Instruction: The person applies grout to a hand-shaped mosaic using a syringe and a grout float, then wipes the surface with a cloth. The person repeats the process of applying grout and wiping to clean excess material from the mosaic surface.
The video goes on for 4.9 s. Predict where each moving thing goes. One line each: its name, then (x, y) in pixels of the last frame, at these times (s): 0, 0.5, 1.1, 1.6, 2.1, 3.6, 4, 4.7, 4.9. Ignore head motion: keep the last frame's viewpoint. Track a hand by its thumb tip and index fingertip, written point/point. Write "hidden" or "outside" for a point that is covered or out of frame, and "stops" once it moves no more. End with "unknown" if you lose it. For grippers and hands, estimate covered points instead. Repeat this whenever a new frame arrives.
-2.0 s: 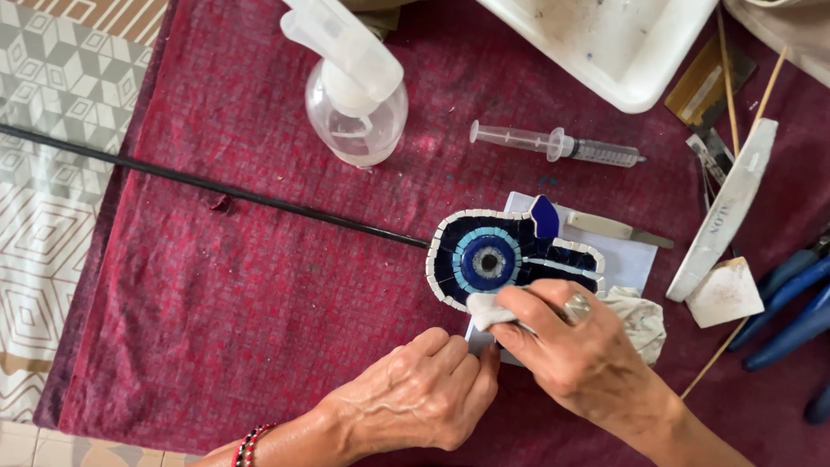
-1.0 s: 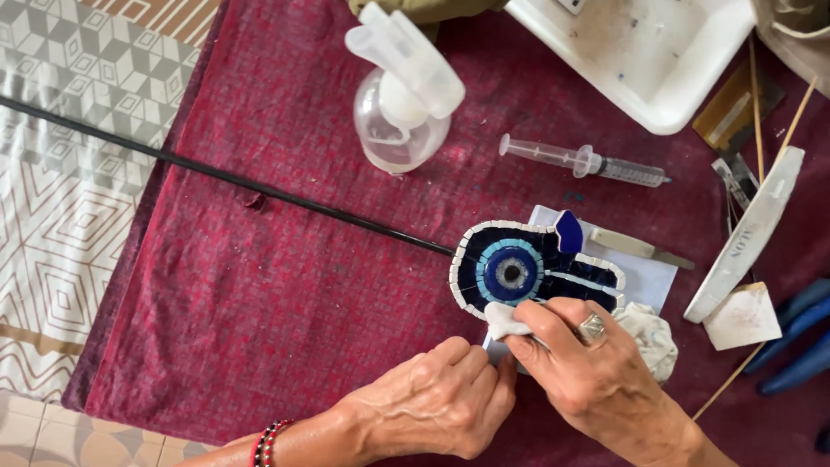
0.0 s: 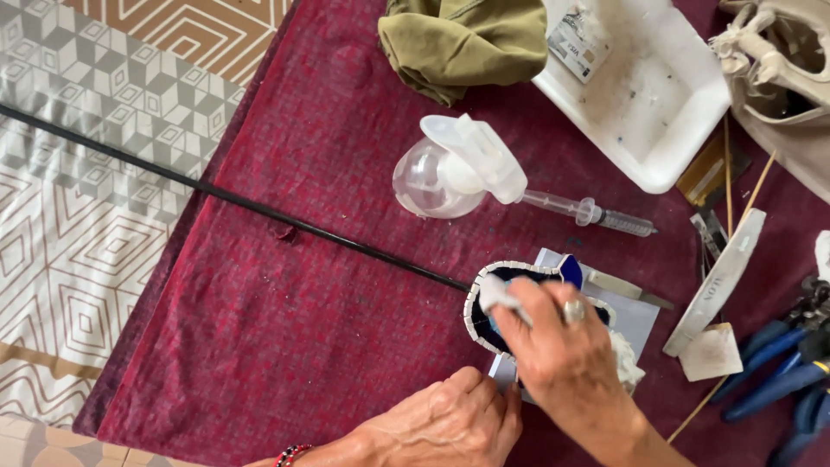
white wiping cloth: (617, 355) (622, 351) (616, 354) (624, 351) (609, 322) (612, 346) (604, 361) stops
slim metal scraping tool: (626, 288) (626, 288) (626, 288) (626, 288) (626, 288) (626, 288) (626, 288) (605, 286) (626, 283)
left hand: (510, 396)/(494, 405) (509, 392)/(500, 400) (506, 397)/(488, 416) (510, 395)/(506, 393) (516, 397)/(521, 388) (503, 377)/(520, 347) (560, 443)/(585, 396) (542, 447)/(562, 354) (542, 448)/(563, 354)
right hand: (501, 309)/(500, 295) (502, 304)/(505, 288) (490, 323)/(503, 318) (514, 290)/(505, 296) (630, 336)/(592, 326) (547, 374)/(592, 383) (659, 294)/(632, 261) (614, 302)/(610, 267) (636, 296)/(634, 278)

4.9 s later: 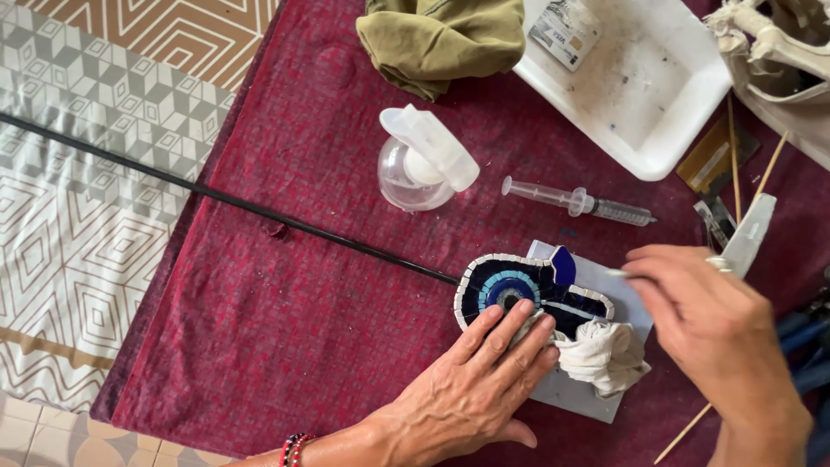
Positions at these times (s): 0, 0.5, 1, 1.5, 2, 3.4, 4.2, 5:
slim metal scraping tool: (620, 274) (497, 249) (485, 217) (479, 227) (478, 235) (485, 236) stops
right hand: (631, 288)/(628, 269) (491, 251)/(472, 212) (479, 225)/(475, 196) (473, 240)/(465, 206) (473, 255)/(450, 210) (480, 250)/(472, 223) (476, 255)/(480, 235) (477, 251)/(480, 231)

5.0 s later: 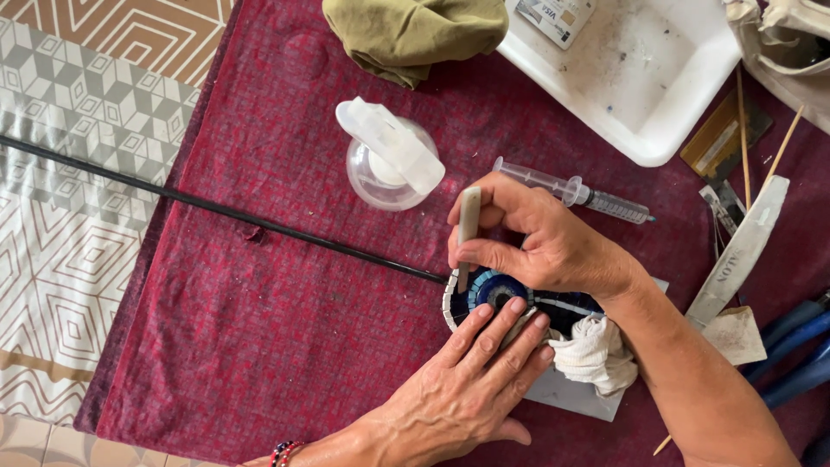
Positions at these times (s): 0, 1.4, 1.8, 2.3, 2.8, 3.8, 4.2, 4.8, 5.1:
slim metal scraping tool: (467, 239) (490, 217) (490, 209) (480, 213) (476, 217) (482, 209) (481, 209) (499, 196) (512, 209)
right hand: (460, 251)/(463, 228) (470, 231)/(484, 212) (475, 210)/(480, 195) (465, 222)/(464, 200) (466, 225)/(458, 202) (467, 216)/(469, 195) (466, 217)/(467, 195) (483, 199)/(487, 180) (491, 216)/(493, 204)

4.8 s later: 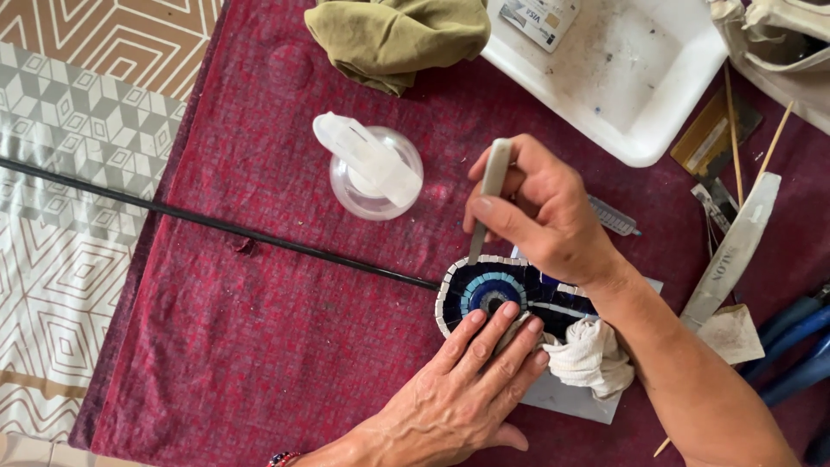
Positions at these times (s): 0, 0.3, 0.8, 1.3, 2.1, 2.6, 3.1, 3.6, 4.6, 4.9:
white wiping cloth: (589, 357) (589, 357) (589, 357) (596, 380) (629, 348) (679, 313) (598, 315) (608, 325) (559, 335) (620, 333)
slim metal scraping tool: (488, 200) (500, 213) (621, 222) (591, 239) (604, 250) stops
left hand: (526, 448)/(547, 351) (526, 443)/(548, 352) (537, 449)/(551, 363) outside (529, 379)/(558, 360) (508, 371)/(488, 293) (488, 363)/(462, 274) (486, 355)/(456, 269) (486, 354)/(455, 268) (477, 352)/(461, 266)
right hand: (472, 203)/(476, 184) (481, 221)/(481, 209) (604, 248)/(616, 205) (590, 276)/(600, 264) (754, 440)/(719, 404) (702, 367)/(716, 345) (603, 343)/(605, 326) (617, 336)/(617, 342) (569, 351)/(562, 351) (650, 370)/(663, 337)

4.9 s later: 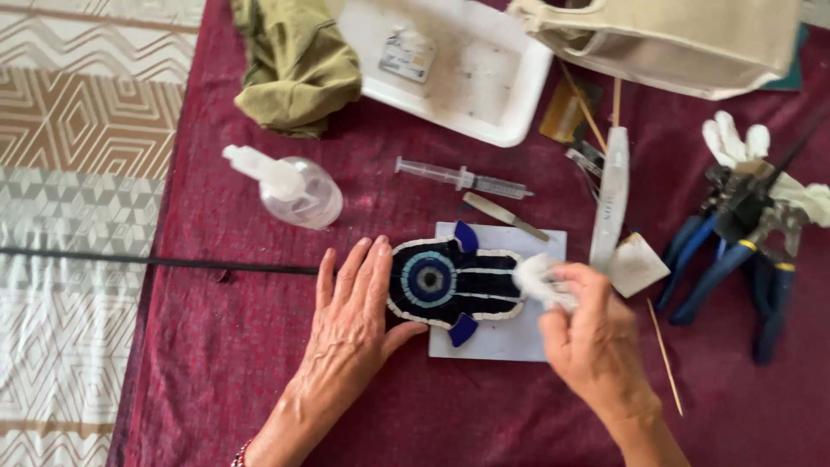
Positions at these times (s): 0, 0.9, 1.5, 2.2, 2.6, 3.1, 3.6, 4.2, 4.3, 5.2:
white wiping cloth: (543, 282) (555, 305) (555, 305) (562, 307) (576, 273) stops
hand-shaped mosaic on a black rod: (453, 282) (453, 282) (453, 282) (453, 282) (448, 283) (460, 262) (480, 240) (482, 240) (481, 239) (479, 233)
gray nail file: (610, 204) (610, 204) (609, 176) (645, 249) (603, 278) (571, 301) (470, 296) (470, 286) (470, 281) (433, 269)
wooden skewer: (664, 357) (661, 338) (609, 266) hidden hidden (584, 323) stops
small white sandpaper square: (637, 265) (637, 265) (617, 242) (593, 215) (575, 203) stops
left hand: (427, 324)/(387, 251) (416, 323)/(406, 254) (621, 200)/(604, 159) (582, 309)/(628, 217) (378, 319)/(374, 263) (389, 280)/(389, 260) (413, 270)/(404, 247) (409, 270)/(404, 252) (403, 267)/(402, 251) (390, 258)/(396, 242)
right hand: (563, 301)/(561, 269) (658, 365)/(661, 341) (594, 308)/(593, 293) (613, 285)/(605, 271) (587, 298)/(599, 281) (571, 327)/(568, 303) (470, 331)/(472, 312) (458, 321)/(466, 300) (462, 319)/(467, 298) (435, 296)/(426, 277)

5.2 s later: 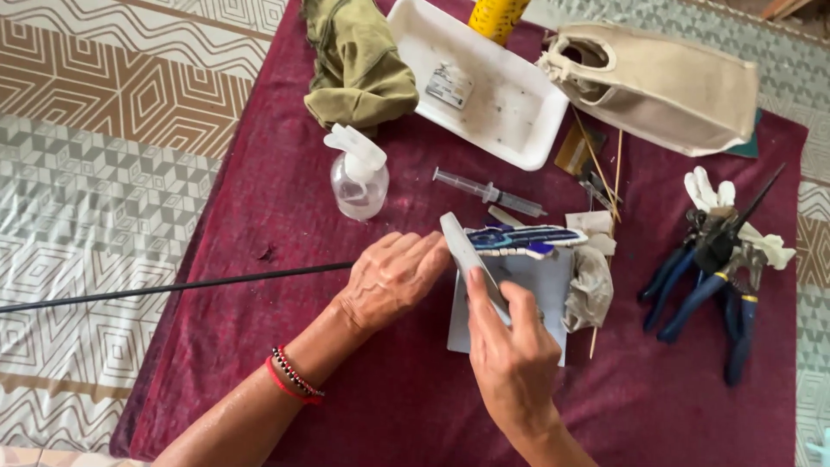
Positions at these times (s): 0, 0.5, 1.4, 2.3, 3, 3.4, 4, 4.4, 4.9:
gray nail file: (473, 269) (528, 309) (490, 311) (508, 314) (499, 314) stops
left hand: (441, 251)/(448, 238) (450, 258)/(453, 249) (450, 259)/(456, 245) (457, 267)/(455, 250) (453, 258)/(458, 246) (457, 262)/(459, 247) stops
right hand: (474, 292)/(474, 270) (543, 331)/(559, 303) (480, 345)/(498, 316) (498, 345)/(518, 319) (491, 350)/(510, 323) (487, 354)/(506, 326) (485, 351)/(505, 324) (492, 349)/(512, 322) (491, 347)/(510, 317)

